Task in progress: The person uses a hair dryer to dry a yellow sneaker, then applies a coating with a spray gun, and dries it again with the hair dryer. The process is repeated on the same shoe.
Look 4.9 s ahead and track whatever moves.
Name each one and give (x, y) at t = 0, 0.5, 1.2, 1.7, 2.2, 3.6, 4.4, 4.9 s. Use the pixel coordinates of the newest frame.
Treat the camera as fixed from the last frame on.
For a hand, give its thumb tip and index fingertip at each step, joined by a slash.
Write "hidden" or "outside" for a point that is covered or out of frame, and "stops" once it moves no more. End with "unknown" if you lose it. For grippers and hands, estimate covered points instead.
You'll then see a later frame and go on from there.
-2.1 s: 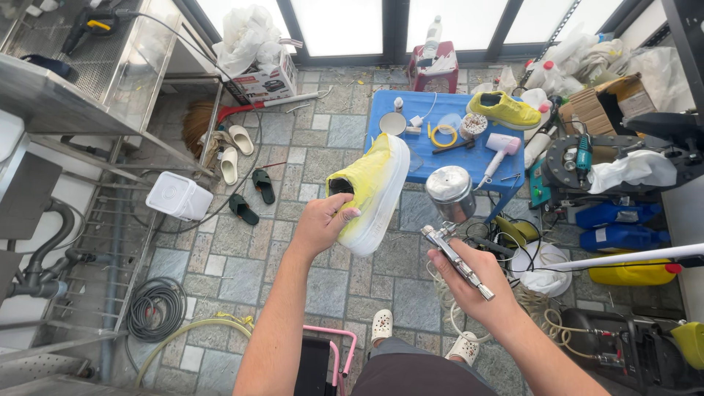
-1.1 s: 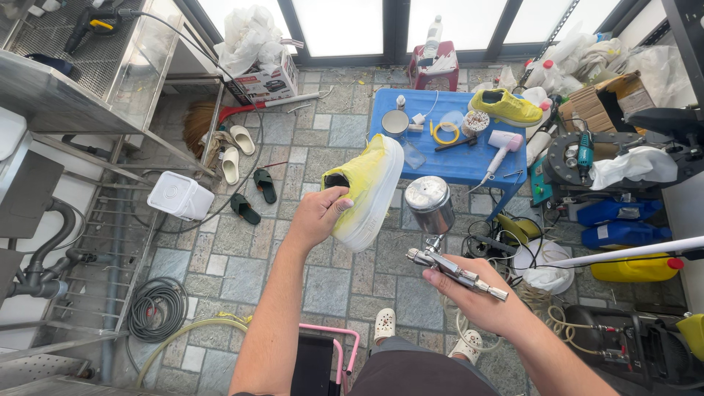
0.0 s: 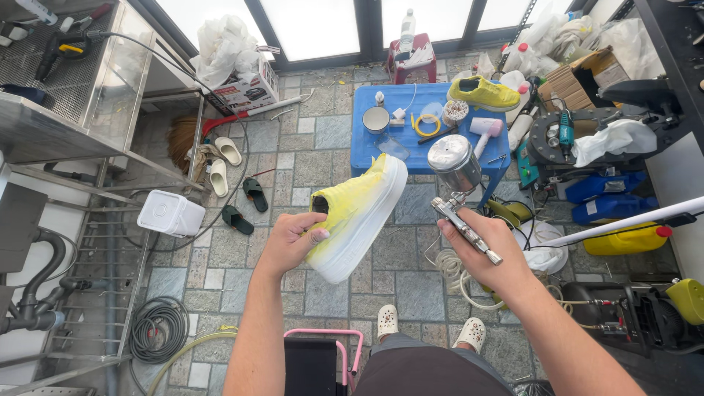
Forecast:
metal spray gun with paint cup: (455, 204) (438, 245) (488, 204) (452, 232) (431, 278) (456, 233) (489, 204) (478, 200)
right hand: (442, 226)/(446, 226) (436, 272)/(450, 286) (468, 227)/(479, 236) (442, 258)/(454, 270) (433, 308)/(452, 324) (448, 262)/(472, 284) (471, 228)/(477, 229) (467, 220)/(475, 226)

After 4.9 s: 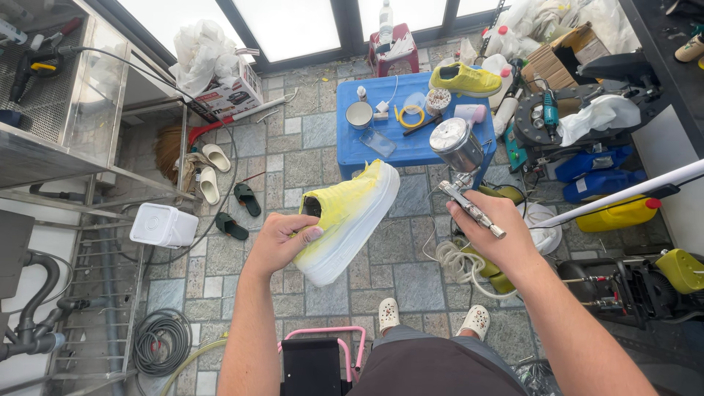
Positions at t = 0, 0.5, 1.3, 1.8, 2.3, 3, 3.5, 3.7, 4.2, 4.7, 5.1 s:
yellow sneaker with white sole: (349, 218) (349, 219) (350, 206) (348, 208) (346, 203) (347, 220) (363, 225) (364, 224) (358, 208) (356, 211) (361, 215)
metal spray gun with paint cup: (460, 186) (454, 199) (407, 254) (417, 239) (409, 248) (440, 245) (435, 247) (440, 235) (421, 240) (419, 255) (424, 241)
left hand: (321, 232)/(319, 224) (320, 232)/(319, 224) (328, 218)/(326, 211) (329, 219)/(327, 212) (333, 215)/(330, 207) (340, 216)/(344, 208) (359, 237)/(364, 209) (360, 236)/(363, 208) (361, 228)/(353, 194) (358, 230)/(351, 196) (356, 242)/(355, 204)
right hand: (449, 207)/(459, 212) (447, 225)/(449, 227) (401, 282)/(415, 289) (410, 265)/(421, 274) (403, 274)/(412, 277) (436, 272)/(448, 281) (431, 274)/(436, 278) (434, 261)/(440, 263) (419, 268)/(424, 264) (414, 284)/(430, 294) (420, 267)/(436, 279)

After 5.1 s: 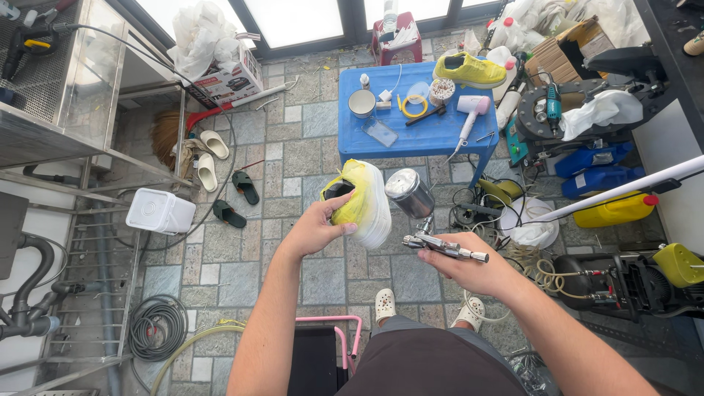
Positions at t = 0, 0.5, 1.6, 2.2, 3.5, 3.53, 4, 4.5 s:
yellow sneaker with white sole: (362, 202) (364, 204) (357, 207) (351, 203) (349, 224) (348, 225) (339, 217) (341, 212)
metal spray gun with paint cup: (426, 230) (432, 215) (423, 227) (418, 224) (410, 217) (410, 216) (392, 231) (406, 234)
left hand: (356, 229)/(356, 192) (349, 239)/(356, 199) (344, 237)/(350, 198) (351, 204)/(343, 182) (344, 217)/(334, 207) (344, 216)/(332, 204) (332, 210)/(318, 186) (344, 218)/(314, 186)
right hand: (421, 255)/(436, 268) (424, 235)/(433, 233) (419, 255)/(433, 262) (419, 252)/(429, 246) (411, 244)/(417, 241) (412, 243)/(417, 235) (403, 257)/(405, 242) (404, 259)/(418, 265)

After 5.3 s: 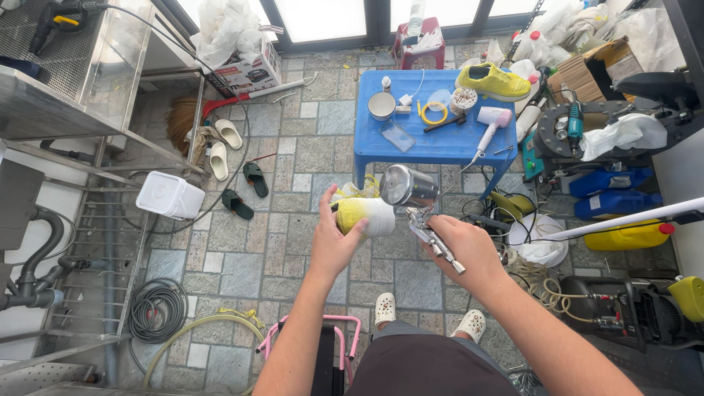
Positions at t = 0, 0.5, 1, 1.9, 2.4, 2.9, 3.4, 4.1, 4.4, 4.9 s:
yellow sneaker with white sole: (363, 216) (357, 208) (360, 209) (358, 208) (353, 237) (361, 229) (359, 212) (372, 227) (379, 234) (389, 187)
metal spray gun with paint cup: (420, 218) (412, 240) (420, 234) (416, 242) (421, 230) (409, 226) (418, 237) (438, 209) (460, 208) (480, 196)
left hand: (365, 222)/(333, 184) (362, 220)/(328, 171) (365, 217)/(333, 170) (363, 215)/(329, 165) (355, 202)/(323, 165) (350, 186)/(329, 164) (347, 169)/(324, 149) (354, 182)/(334, 161) (367, 185)/(350, 159) (381, 202)/(367, 129)
right hand: (425, 245)/(430, 233) (417, 263)/(424, 253) (419, 261)/(428, 262) (416, 268)/(425, 268) (425, 255)/(435, 249) (416, 251)/(422, 239) (421, 264)/(429, 259) (408, 235)/(423, 227) (428, 227)/(437, 227) (445, 225)/(448, 209)

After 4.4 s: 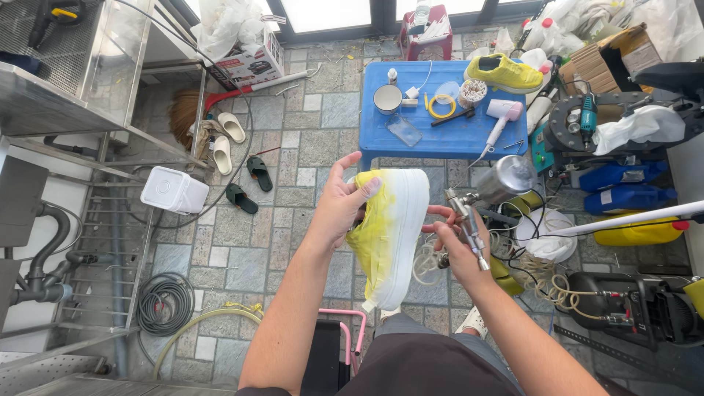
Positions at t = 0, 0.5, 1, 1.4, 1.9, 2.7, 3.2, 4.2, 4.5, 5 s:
yellow sneaker with white sole: (389, 232) (401, 185) (392, 149) (384, 141) (351, 136) (354, 140) (372, 141) (384, 139) (390, 139) (391, 152)
metal spray gun with paint cup: (473, 206) (494, 194) (524, 137) (461, 111) (419, 148) (441, 123) (440, 122) (449, 123) (461, 120) (467, 124)
left hand: (378, 182)/(360, 154) (393, 200)/(380, 124) (399, 115)/(386, 63) (382, 99)/(362, 61) (353, 88)/(335, 50) (357, 95)/(341, 58) (361, 91)/(335, 61) (371, 92)/(348, 61) (377, 92)/(354, 63) (378, 102)/(362, 72)
right hand: (439, 225)/(449, 225) (456, 223)/(460, 206) (502, 160)/(501, 162) (451, 135)/(472, 135) (418, 170)/(435, 185) (426, 143)/(442, 155) (403, 153)/(419, 147) (411, 155)/(427, 149) (418, 145)/(435, 142) (435, 144)/(440, 147)

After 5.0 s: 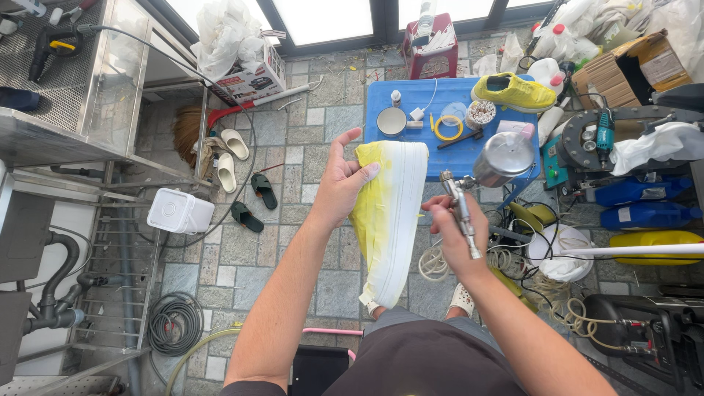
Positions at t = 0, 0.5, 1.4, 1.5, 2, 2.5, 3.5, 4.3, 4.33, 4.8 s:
yellow sneaker with white sole: (389, 217) (371, 204) (364, 189) (359, 186) (341, 175) (352, 190) (357, 201) (363, 220) (363, 219) (370, 214)
metal spray gun with paint cup: (470, 189) (478, 189) (448, 203) (446, 215) (420, 255) (422, 230) (427, 213) (446, 209) (447, 209) (435, 212)
left hand: (375, 166)/(358, 132) (358, 154)/(344, 124) (341, 139)/(323, 123) (332, 138)/(314, 126) (312, 133)/(289, 124) (338, 148)/(310, 119) (359, 167)/(341, 119) (374, 195)/(379, 170) stops
right hand: (436, 209)/(441, 211) (454, 217)/(458, 212) (437, 228)/(447, 224) (438, 237)/(458, 234) (429, 287)/(426, 279) (422, 258)/(434, 263) (425, 241)/(428, 243) (441, 239)/(447, 245) (441, 236)/(448, 243) (428, 234)/(437, 237)

